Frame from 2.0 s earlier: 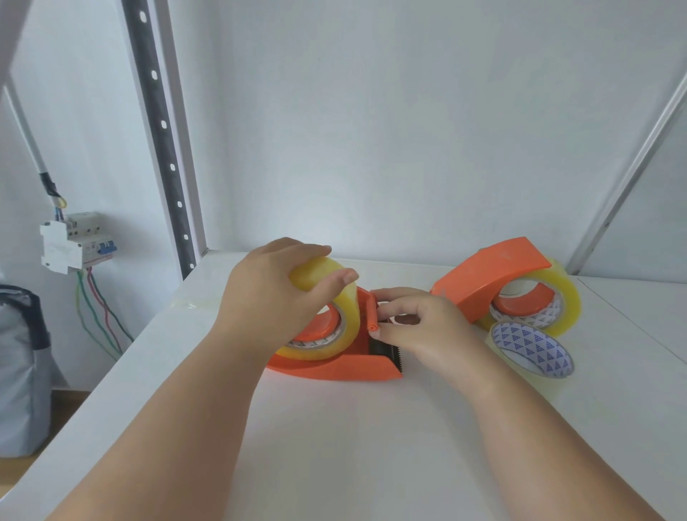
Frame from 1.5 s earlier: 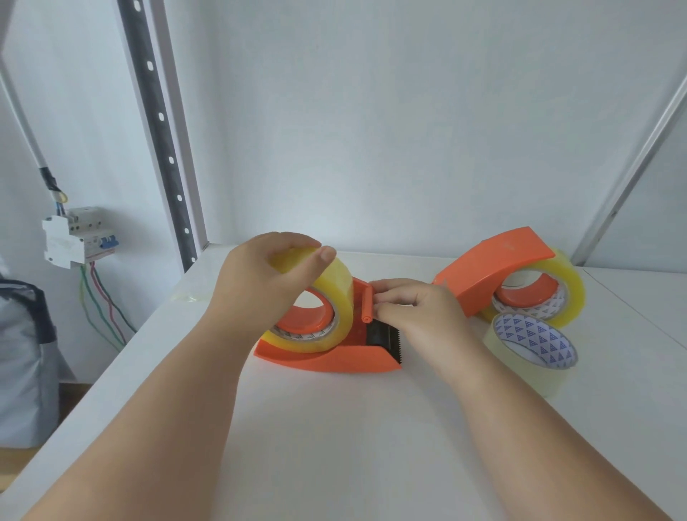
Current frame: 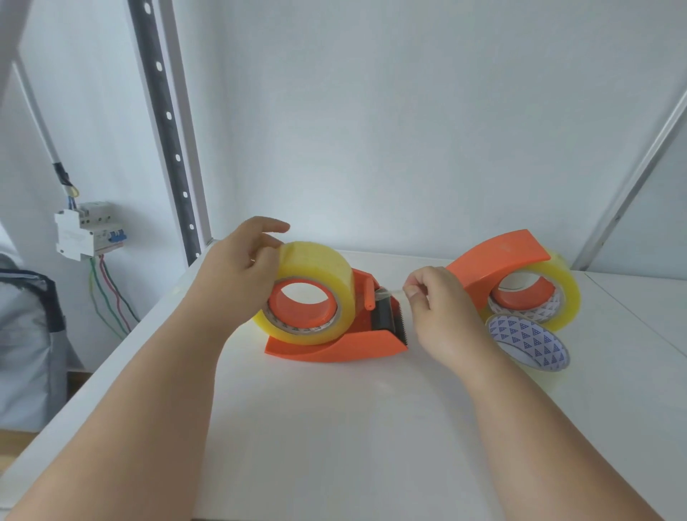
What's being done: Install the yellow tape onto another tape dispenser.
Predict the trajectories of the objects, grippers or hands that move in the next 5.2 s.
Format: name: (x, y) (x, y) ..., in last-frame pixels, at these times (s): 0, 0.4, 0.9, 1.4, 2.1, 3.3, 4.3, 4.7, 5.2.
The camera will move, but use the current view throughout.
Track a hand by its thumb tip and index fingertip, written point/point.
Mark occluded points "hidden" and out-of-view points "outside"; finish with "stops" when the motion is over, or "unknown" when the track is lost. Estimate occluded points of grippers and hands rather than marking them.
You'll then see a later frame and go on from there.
orange tape dispenser with yellow tape roll: (331, 312) (338, 319) (345, 329) (353, 327) (357, 334) (347, 328) (344, 327) (350, 335) (343, 327)
left hand: (258, 247)/(289, 228) (358, 232)/(358, 216) (372, 278)/(367, 267) (367, 263)/(365, 267) (386, 289)/(370, 273) (386, 290)/(356, 250) (372, 286)/(368, 252) (375, 283)/(361, 272) (356, 253)/(348, 256)
right hand: (415, 284)/(404, 291) (423, 291)/(401, 266) (405, 293)/(403, 307) (446, 300)/(437, 314) (399, 290)/(404, 294) (396, 284)/(388, 260) (401, 277)/(408, 296) (384, 291)/(421, 315) (417, 300)/(458, 317)

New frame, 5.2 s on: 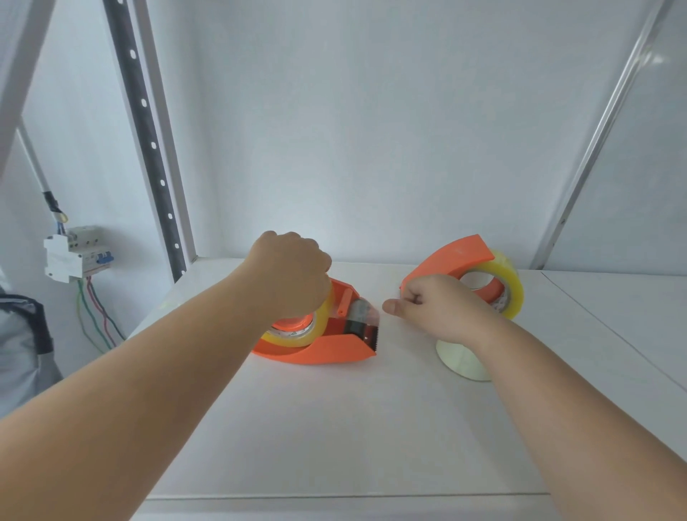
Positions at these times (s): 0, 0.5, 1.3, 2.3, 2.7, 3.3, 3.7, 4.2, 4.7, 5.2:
orange tape dispenser with yellow tape roll: (318, 328) (320, 330) (323, 333) (324, 334) (322, 331) (316, 321) (315, 321) (322, 274) (331, 262) (347, 266)
left hand: (326, 262)/(321, 265) (346, 282)/(323, 266) (348, 282)/(324, 267) (343, 278)/(324, 271) (335, 272)/(319, 271) (304, 252)/(302, 268) (338, 307)/(309, 273) (324, 268)/(299, 230) (319, 242)/(301, 234) (316, 235)/(321, 253)
right hand: (381, 300)/(417, 312) (401, 297)/(423, 318) (350, 302)/(359, 284) (351, 304)/(361, 285) (354, 284)/(356, 284) (408, 298)/(412, 303) (407, 300)/(415, 306) (410, 253)/(411, 264) (388, 225)/(385, 245) (390, 224)/(383, 228)

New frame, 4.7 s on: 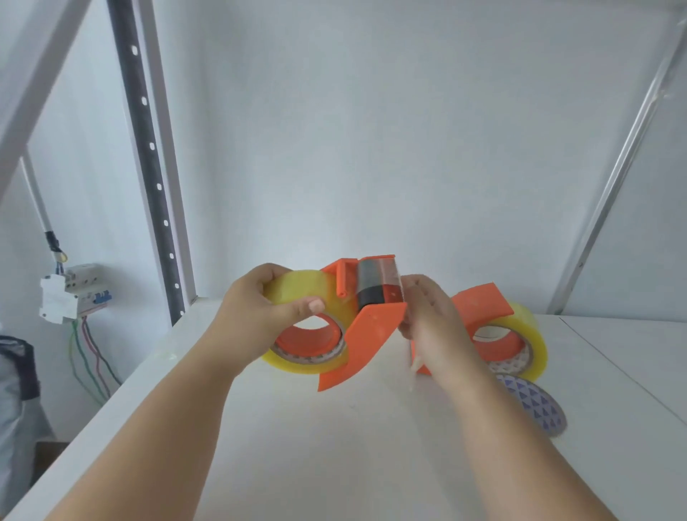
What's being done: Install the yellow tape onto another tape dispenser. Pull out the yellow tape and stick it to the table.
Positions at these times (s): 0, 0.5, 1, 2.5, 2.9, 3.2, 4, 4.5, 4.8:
orange tape dispenser with yellow tape roll: (336, 319) (352, 321) (343, 327) (369, 376) (386, 429) (387, 433) (393, 406) (398, 405) (406, 432)
left hand: (324, 301)/(304, 286) (321, 291)/(325, 304) (304, 289)/(327, 318) (250, 315)/(249, 341) (388, 361)/(351, 359) (384, 349)/(357, 354) (171, 361)/(170, 377) (114, 421)/(113, 392) (294, 427)/(284, 390)
right hand: (398, 277)/(395, 299) (401, 276)/(393, 280) (381, 285)/(373, 283) (384, 380)/(349, 326) (376, 408)/(342, 387) (369, 404)/(345, 364) (402, 406)/(367, 355) (431, 426)/(367, 343) (345, 432)/(299, 335)

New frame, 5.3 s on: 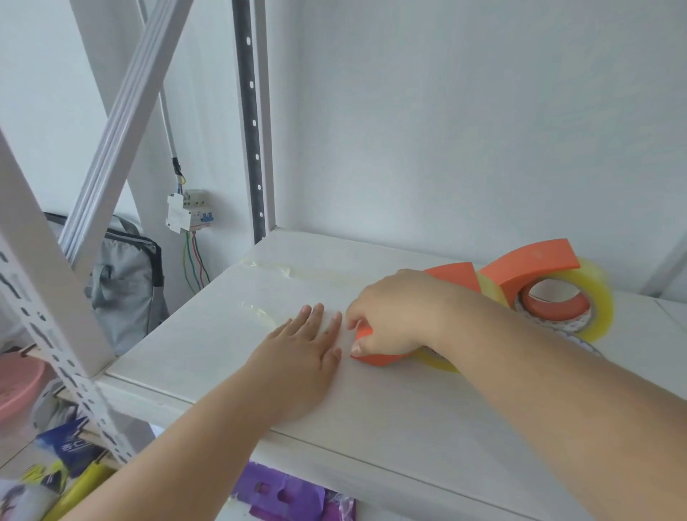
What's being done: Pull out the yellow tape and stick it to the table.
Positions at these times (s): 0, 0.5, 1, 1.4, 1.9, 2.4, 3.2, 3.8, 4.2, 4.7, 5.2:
orange tape dispenser with yellow tape roll: (429, 317) (424, 316) (427, 321) (449, 325) (463, 326) (471, 329) (496, 339) (518, 347) (560, 357) (600, 371) (630, 381)
pale tape roll with purple patterned core: (574, 342) (574, 342) (574, 342) (574, 342) (574, 342) (574, 342) (574, 342) (682, 397) outside outside outside
left hand: (337, 339)/(340, 300) (338, 341)/(342, 302) (342, 338)/(343, 303) (342, 339)/(342, 305) (339, 327)/(340, 297) (379, 349)/(399, 325) (385, 344)/(382, 319) (401, 356)/(409, 318) (397, 355)/(407, 317) (397, 356)/(406, 322) (486, 379)/(476, 344)
right hand: (347, 347)/(341, 324) (349, 354)/(356, 330) (353, 355)/(358, 330) (368, 356)/(387, 333) (377, 356)/(396, 333) (387, 351)/(404, 336) (410, 361)/(434, 346) (429, 371)/(441, 356) (469, 387)/(467, 356) (498, 396)/(510, 374) (519, 401)/(544, 382)

